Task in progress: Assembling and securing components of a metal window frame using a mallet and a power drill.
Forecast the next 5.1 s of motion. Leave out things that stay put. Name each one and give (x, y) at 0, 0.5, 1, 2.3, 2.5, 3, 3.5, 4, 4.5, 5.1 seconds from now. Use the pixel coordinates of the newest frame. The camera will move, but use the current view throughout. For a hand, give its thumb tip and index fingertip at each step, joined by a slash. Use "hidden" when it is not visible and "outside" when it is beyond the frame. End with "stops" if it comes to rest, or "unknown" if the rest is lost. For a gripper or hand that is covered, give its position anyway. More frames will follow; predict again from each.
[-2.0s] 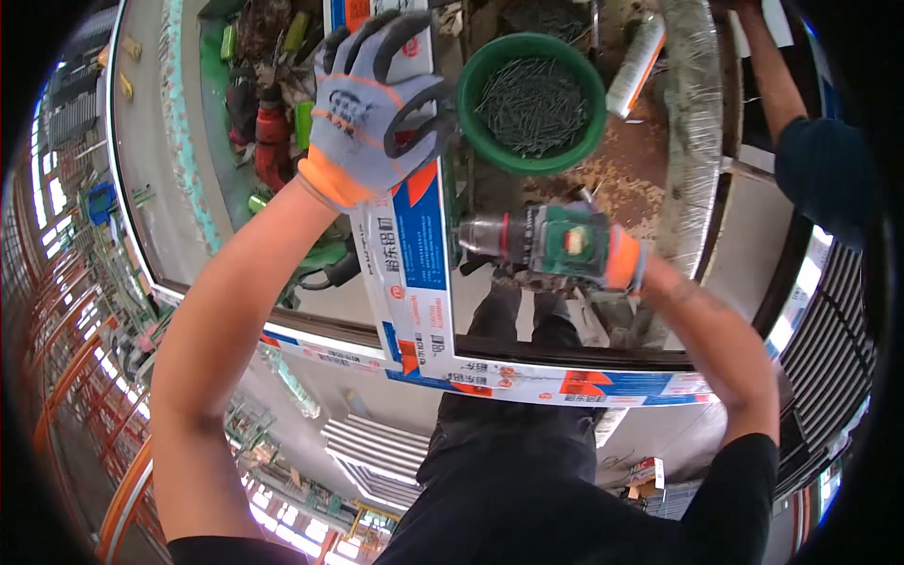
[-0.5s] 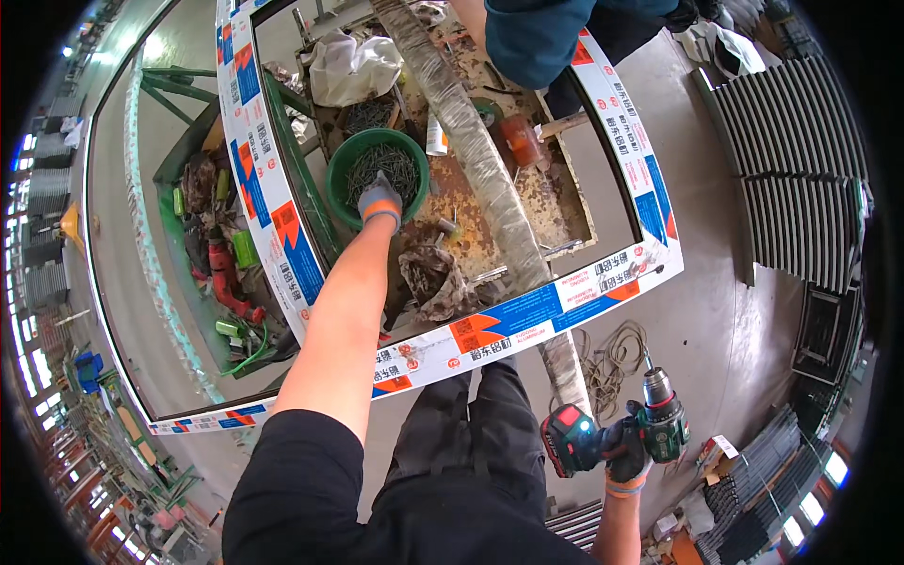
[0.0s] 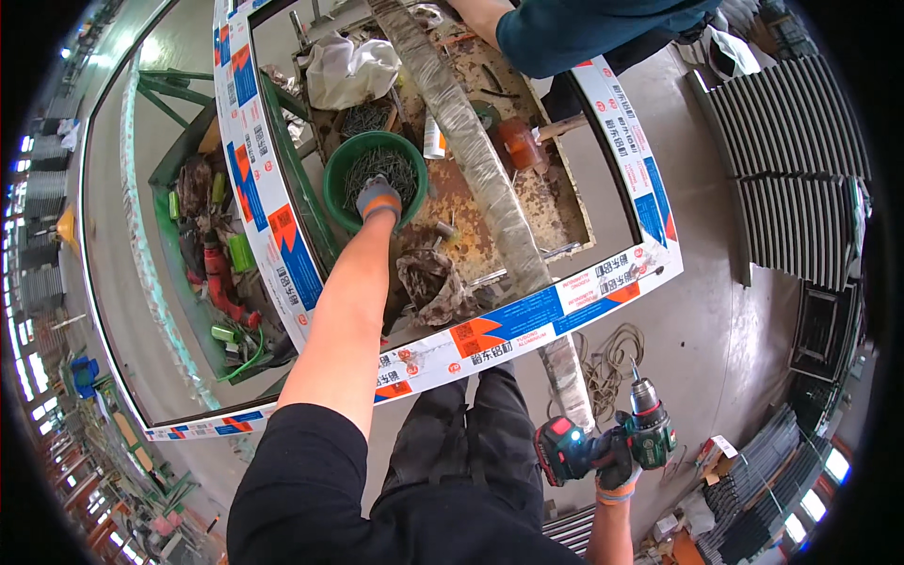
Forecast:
green cordless drill: (619, 439) (618, 450) (667, 448) (778, 332) (781, 280) (772, 222) (656, 64) (520, 131) (518, 168) (522, 174)
long metal screw: hidden hidden hidden (725, 344) (739, 311) (655, 260) (481, 186) (497, 268) (543, 280) (549, 282)
left hand: (385, 186)/(381, 183) (375, 142)/(375, 144) (466, 321)/(470, 303) (714, 359)/(719, 333) (734, 325)/(734, 306) (760, 297)/(759, 275) (488, 332)/(468, 335) (449, 314)/(429, 316) (469, 318)/(448, 317) (469, 321)/(453, 321)
right hand: (619, 439)/(620, 413) (612, 453)/(623, 432) (646, 452)/(661, 439) (774, 348)/(773, 330) (782, 295)/(770, 276) (772, 237)/(762, 232) (666, 112)/(643, 93) (538, 132)/(490, 133) (543, 166)/(521, 175) (548, 171)/(509, 190)

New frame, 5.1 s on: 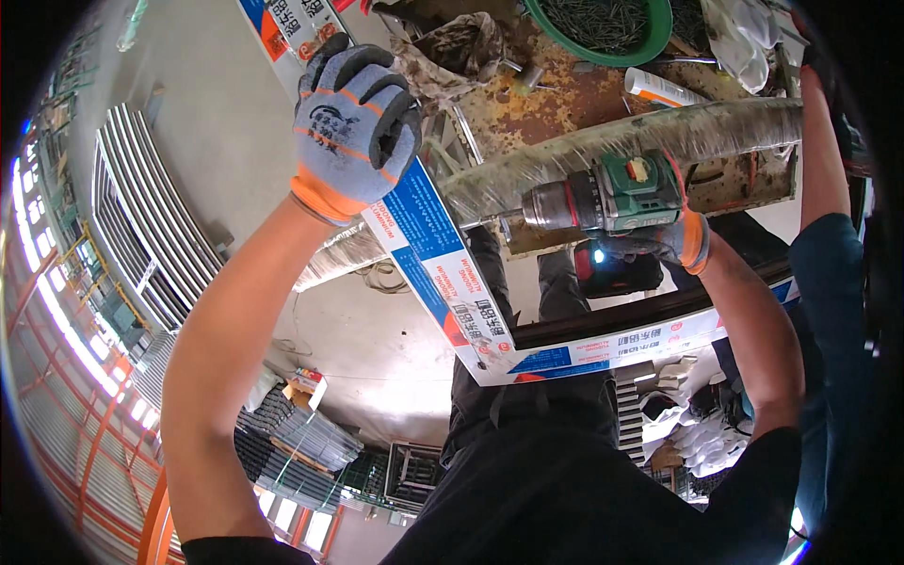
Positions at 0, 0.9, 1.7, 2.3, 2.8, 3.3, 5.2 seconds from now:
green cordless drill: (617, 202) (613, 216) (589, 214) (566, 221) (723, 297) (630, 454) (555, 504)
left hand: (407, 120)/(404, 97) (411, 123)/(407, 104) (413, 126)/(416, 106) (411, 114)/(402, 91) (407, 87)/(413, 53) (508, 374)/(513, 362) (295, 393)/(274, 387)
right hand: (618, 240)/(597, 178) (611, 240)/(593, 199) (580, 250)/(560, 218) (573, 250)/(550, 202) (697, 296)/(725, 268) (620, 446)/(643, 443) (541, 546)/(569, 460)

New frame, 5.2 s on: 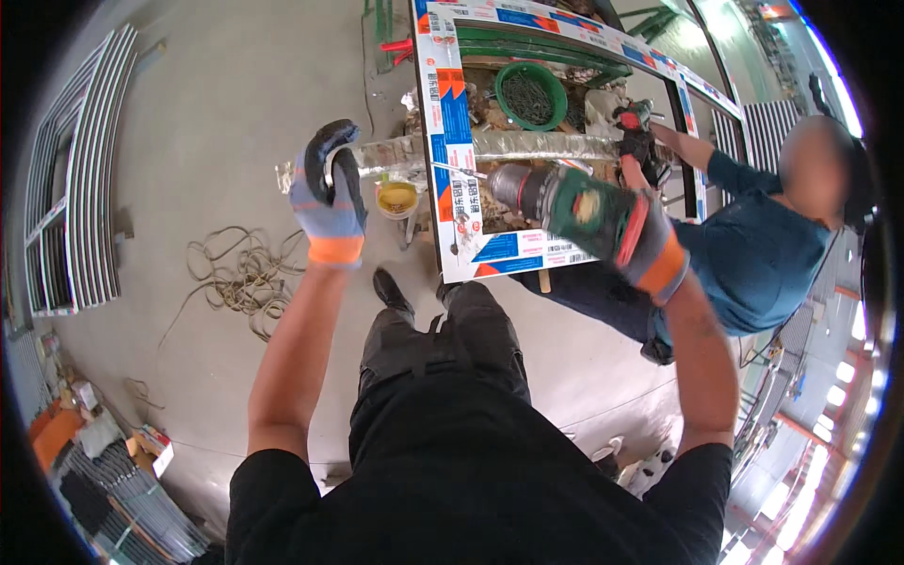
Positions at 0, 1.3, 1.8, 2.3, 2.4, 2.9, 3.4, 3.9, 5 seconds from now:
green cordless drill: (576, 209) (532, 150) (540, 156) (550, 162) (549, 160) (551, 161) (552, 160) (550, 167) (555, 185)
long metal screw: (445, 167) (513, 229) (531, 233) (539, 232) (539, 233) (540, 233) (540, 233) (540, 237) hidden
left hand: (354, 156)/(354, 132) (467, 128)/(433, 115) (467, 115)/(421, 86) (468, 112)/(418, 83) (465, 115)/(413, 87) (464, 115)/(417, 92) unknown
right hand: (591, 202)/(567, 190) (550, 155)/(539, 151) (555, 161)/(542, 157) (568, 168)/(548, 167) (568, 168)/(546, 168) (569, 166)/(549, 169) (571, 165)/(547, 167) (569, 172)/(544, 172) (580, 196)/(549, 191)

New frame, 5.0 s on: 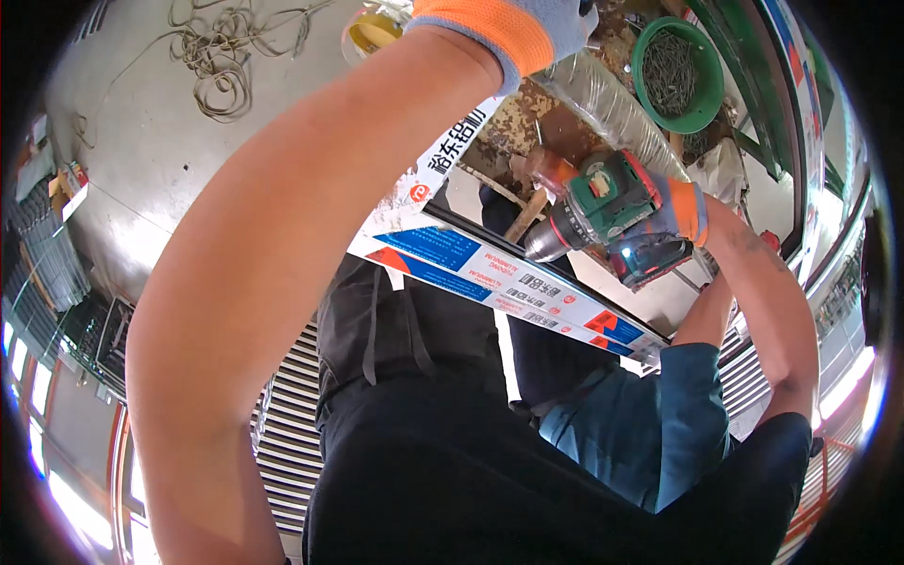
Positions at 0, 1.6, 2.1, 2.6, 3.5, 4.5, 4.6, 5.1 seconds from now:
green cordless drill: (607, 209) (564, 136) hidden hidden hidden (553, 121) stops
left hand: outside (600, 31)/outside (218, 97)/(233, 72) (112, 155)/(118, 160) unknown
right hand: (621, 260)/(594, 206) (553, 139)/(559, 119) (381, 163)/(396, 127) outside outside outside outside unknown

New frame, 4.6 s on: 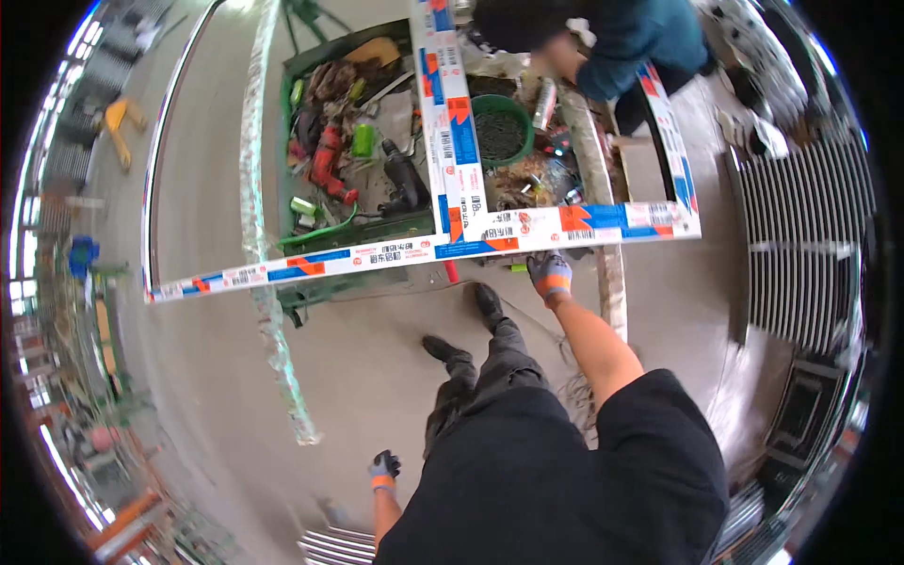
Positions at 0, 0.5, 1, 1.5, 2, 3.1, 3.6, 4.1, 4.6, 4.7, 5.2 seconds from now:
dirty stained rag: hidden (607, 332) (657, 292) (637, 280) (623, 259) (647, 243) (679, 252) (694, 257) (674, 228) (698, 229) (698, 219)
left hand: (384, 449)/(388, 450) (386, 334)/(387, 327) (561, 301)/(563, 288) (601, 257)/(600, 261) (579, 286)/(582, 248) (416, 201)/(407, 192) (411, 202)/(399, 194) stops
right hand: (530, 258)/(541, 242) (617, 338)/(629, 324) (716, 312)/(723, 295) (630, 302)/(649, 255) (614, 258)/(613, 243) (621, 232)/(632, 227) (626, 238)/(637, 224) (645, 234)/(652, 229) (653, 226)/(659, 227) (677, 216)/(681, 221) (692, 213)/(691, 222)

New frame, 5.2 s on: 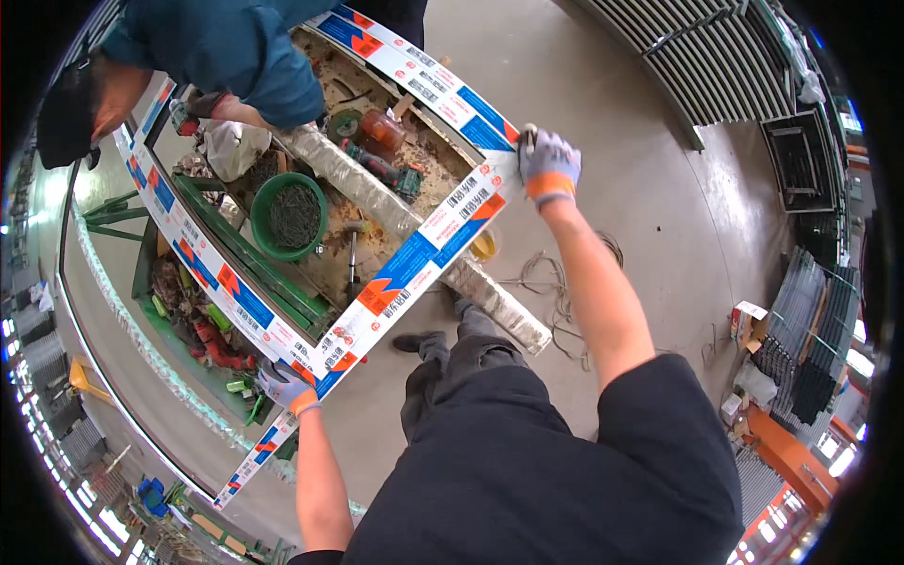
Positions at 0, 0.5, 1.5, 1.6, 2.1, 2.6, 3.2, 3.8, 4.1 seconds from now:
dirty stained rag: (534, 141) (541, 158) (488, 264) (552, 210) (515, 162) (479, 82) (512, 165) (518, 146) (506, 171)
right hand: (522, 139)/(532, 145) (518, 151)/(525, 156) (502, 260)/(491, 246) (606, 200)/(572, 179) (525, 168)/(537, 142) (457, 82)/(478, 78) (478, 193)/(483, 186) (495, 157)/(504, 145) (481, 185)/(491, 167)

